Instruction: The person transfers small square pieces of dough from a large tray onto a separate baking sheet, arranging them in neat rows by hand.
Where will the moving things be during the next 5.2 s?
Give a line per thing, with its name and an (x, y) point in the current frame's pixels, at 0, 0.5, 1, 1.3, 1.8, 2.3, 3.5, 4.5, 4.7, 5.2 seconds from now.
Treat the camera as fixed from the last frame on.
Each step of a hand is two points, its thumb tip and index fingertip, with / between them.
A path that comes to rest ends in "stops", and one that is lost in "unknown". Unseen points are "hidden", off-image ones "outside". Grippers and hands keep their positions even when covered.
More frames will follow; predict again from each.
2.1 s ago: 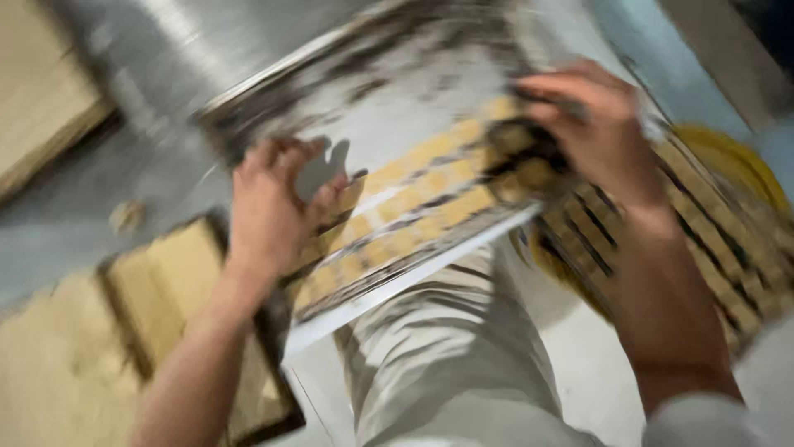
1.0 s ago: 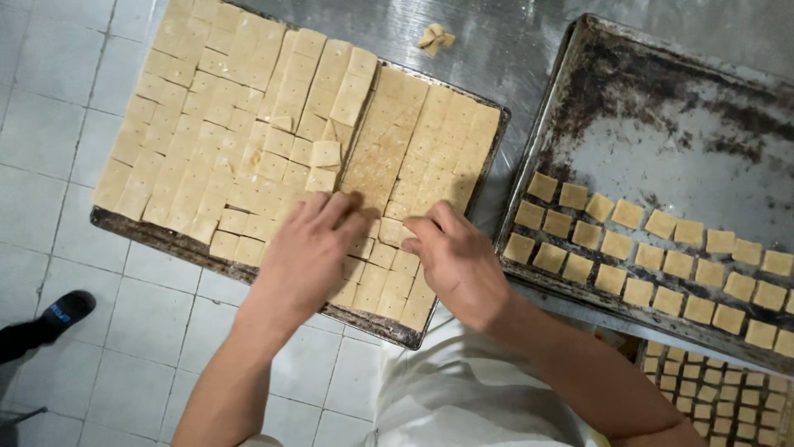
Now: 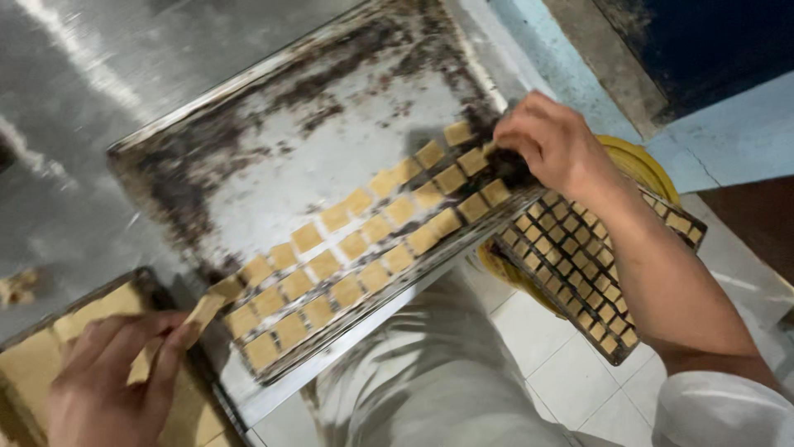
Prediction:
small square dough piece: (491, 147) (486, 146) (481, 146) (478, 145) (490, 114) stops
small square dough piece: (206, 310) (317, 202) (311, 190) (174, 212) (217, 274) (223, 251) stops
small square dough piece: hidden hidden hidden hidden (242, 244) (260, 243) (262, 227) stops
small stack of dough squares: hidden hidden hidden hidden hidden hidden (228, 439) (278, 207) (313, 133) (307, 179)
small stack of dough squares: hidden hidden hidden hidden hidden hidden outside (210, 295) (283, 172) (278, 196)
left hand: (180, 336)/(172, 325) (318, 206)/(308, 199) (297, 202)/(290, 195) (161, 233)/(152, 224) (175, 303)/(155, 280) (93, 397)/(77, 366) outside (123, 364)/(121, 360) (241, 206)/(229, 202) (262, 214)/(251, 193)
right hand: (505, 146)/(497, 141) (514, 147)/(496, 145) (462, 157)/(460, 149) (491, 150)/(483, 132) (294, 232)/(287, 221) (192, 319)/(180, 296) outside (230, 258)/(236, 250) (279, 168)/(286, 157) (291, 199)/(280, 179)

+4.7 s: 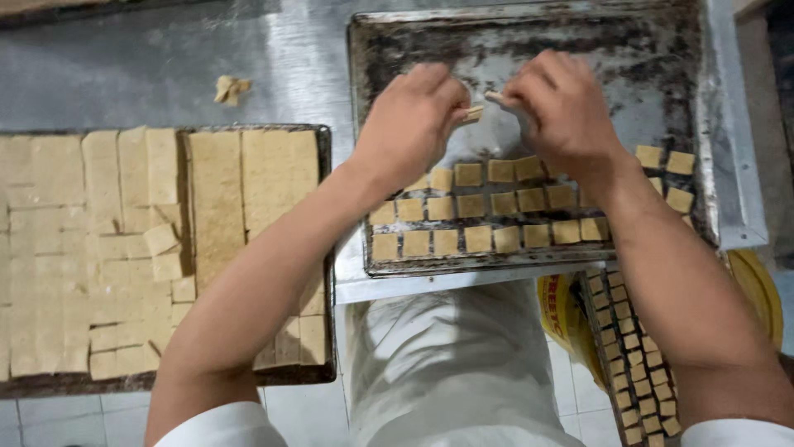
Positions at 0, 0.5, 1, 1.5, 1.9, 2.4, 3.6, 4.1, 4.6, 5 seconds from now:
small stack of dough squares: (495, 97) (461, 135) (502, 126) (527, 133) (540, 125) (541, 134) (541, 134) (541, 134) hidden hidden
small stack of dough squares: (471, 113) (441, 134) (482, 129) (479, 133) (462, 141) (462, 141) (462, 141) (462, 141) hidden hidden
small stack of dough squares: hidden hidden hidden hidden hidden hidden hidden hidden (629, 76) (694, 83)
small stack of dough squares: hidden hidden hidden hidden hidden hidden hidden (204, 285) (446, 155) (570, 102)
left hand: (464, 113)/(456, 105) (455, 134)/(456, 112) (507, 123)/(504, 94) (522, 132)/(525, 110) (496, 119)/(501, 95) (204, 283)/(218, 271) (209, 329)/(217, 307) (224, 287)/(220, 282) (479, 156)/(456, 150) (622, 93)/(617, 85)
right hand: (501, 100)/(512, 95) (484, 134)/(484, 113) (550, 110)/(548, 92) (562, 114)/(567, 105) (564, 106)/(571, 96) (367, 253)/(355, 242) (287, 327)/(267, 305) (306, 265)/(308, 260) (593, 99)/(590, 94) (647, 95)/(652, 95)

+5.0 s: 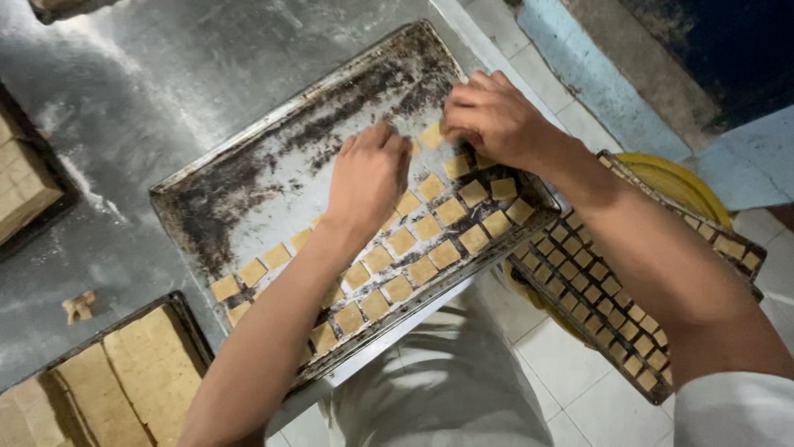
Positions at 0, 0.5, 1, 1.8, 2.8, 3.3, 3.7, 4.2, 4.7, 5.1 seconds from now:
small stack of dough squares: (434, 135) (415, 147) (469, 135) (445, 106) (322, 205) hidden hidden hidden hidden hidden
small stack of dough squares: (411, 147) (389, 169) (441, 148) (430, 143) (430, 143) (430, 143) (430, 143) hidden hidden hidden
small stack of dough squares: hidden hidden hidden hidden (129, 352) (111, 360) (93, 397) (91, 403) (90, 409) (78, 406)
left hand: (411, 150)/(403, 145) (389, 168)/(382, 159) (445, 153)/(441, 135) (360, 177)/(348, 145) (55, 400)/(57, 386) (89, 409)/(82, 400) (72, 418)/(68, 409) (93, 439)/(89, 430) (90, 442)/(81, 436) outside
right hand: (444, 130)/(448, 127) (416, 154)/(410, 141) (478, 128)/(468, 112) (448, 97)/(455, 90) (125, 363)/(131, 346) (100, 377)/(104, 351) (87, 406)/(99, 389) (53, 371)/(65, 362) (81, 423)/(86, 418) (69, 428)/(74, 417)

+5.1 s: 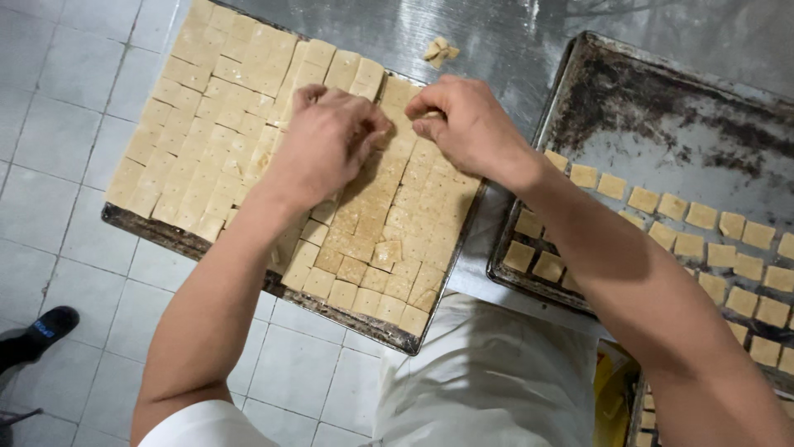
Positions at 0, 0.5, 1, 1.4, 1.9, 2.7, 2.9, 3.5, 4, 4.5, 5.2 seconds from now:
small stack of dough squares: (426, 118) (404, 135) (410, 130) (369, 162) (359, 145) (389, 175) (390, 173) (384, 185) (411, 178) (681, 91) (684, 123)
small dough scrap: hidden hidden hidden (342, 147) (299, 130) (242, 22) stops
small stack of dough squares: hidden hidden hidden hidden hidden hidden hidden hidden (373, 202) (581, 116) (623, 117)
left hand: (378, 137)/(381, 130) (378, 137)/(382, 133) (369, 151)/(369, 151) (326, 139)/(330, 137) (304, 133)/(299, 119) (368, 212)/(365, 196) (355, 217)/(365, 191) (369, 208)/(369, 197) (370, 210)/(369, 201) (560, 114)/(546, 108) (604, 124)/(618, 104)
right hand: (409, 125)/(407, 119) (410, 135)/(414, 144) (403, 136)/(406, 139) (371, 174)/(377, 171) (368, 142)/(375, 148) (388, 175)/(397, 171) (389, 173)/(398, 172) (382, 184)/(380, 183) (406, 164)/(407, 171) (670, 94)/(675, 87) (643, 139)/(651, 103)

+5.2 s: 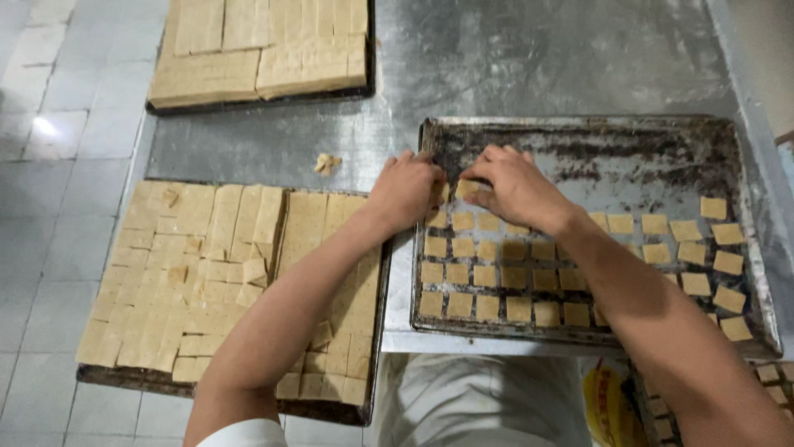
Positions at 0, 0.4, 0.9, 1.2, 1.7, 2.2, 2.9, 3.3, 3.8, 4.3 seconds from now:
small stack of dough squares: (470, 189) (469, 194) (536, 195) (531, 198) (529, 200) (520, 207) (466, 220) stops
small stack of dough squares: (443, 192) (440, 193) (469, 195) (467, 196) hidden hidden (438, 201) stops
left hand: (437, 200)/(441, 183) (439, 205)/(440, 189) (474, 201)/(476, 181) (483, 206)/(483, 184) (510, 206)/(511, 179) (481, 206)/(484, 177) (259, 333)/(266, 319) (234, 342)/(247, 318) (230, 327)/(236, 312) (237, 345)/(244, 329)
right hand: (463, 203)/(462, 176) (470, 208)/(467, 186) (519, 209)/(516, 180) (514, 213)/(514, 187) (531, 211)/(531, 189) (525, 208)/(533, 187) (301, 308)/(301, 289) (289, 336)/(289, 330) (273, 319)/(279, 316) (284, 330)/(276, 327)

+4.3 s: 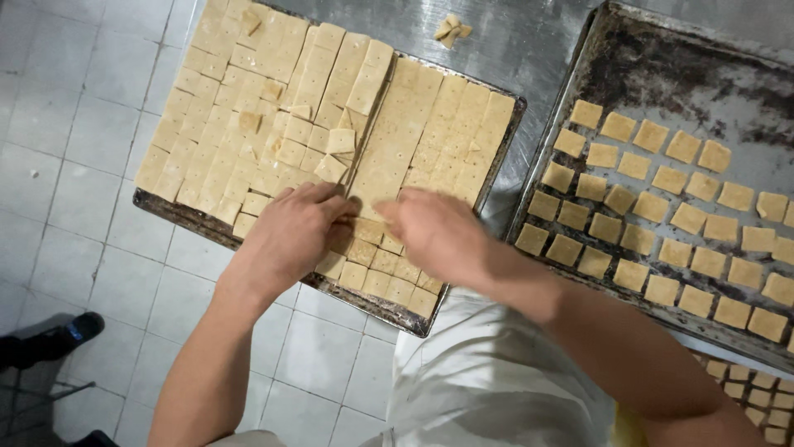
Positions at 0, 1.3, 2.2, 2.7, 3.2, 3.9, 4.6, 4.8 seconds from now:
small stack of dough squares: (387, 214) outside outside outside hidden hidden hidden hidden
small stack of dough squares: (349, 217) (720, 140) (748, 159) (751, 157) (751, 157) hidden hidden hidden
left hand: (344, 229)/(353, 213) outside outside outside (481, 170)/(492, 131) (370, 253)/(392, 229) (381, 253)/(382, 244) (384, 256)/(391, 242)
right hand: (390, 224)/(381, 217) outside outside outside unknown

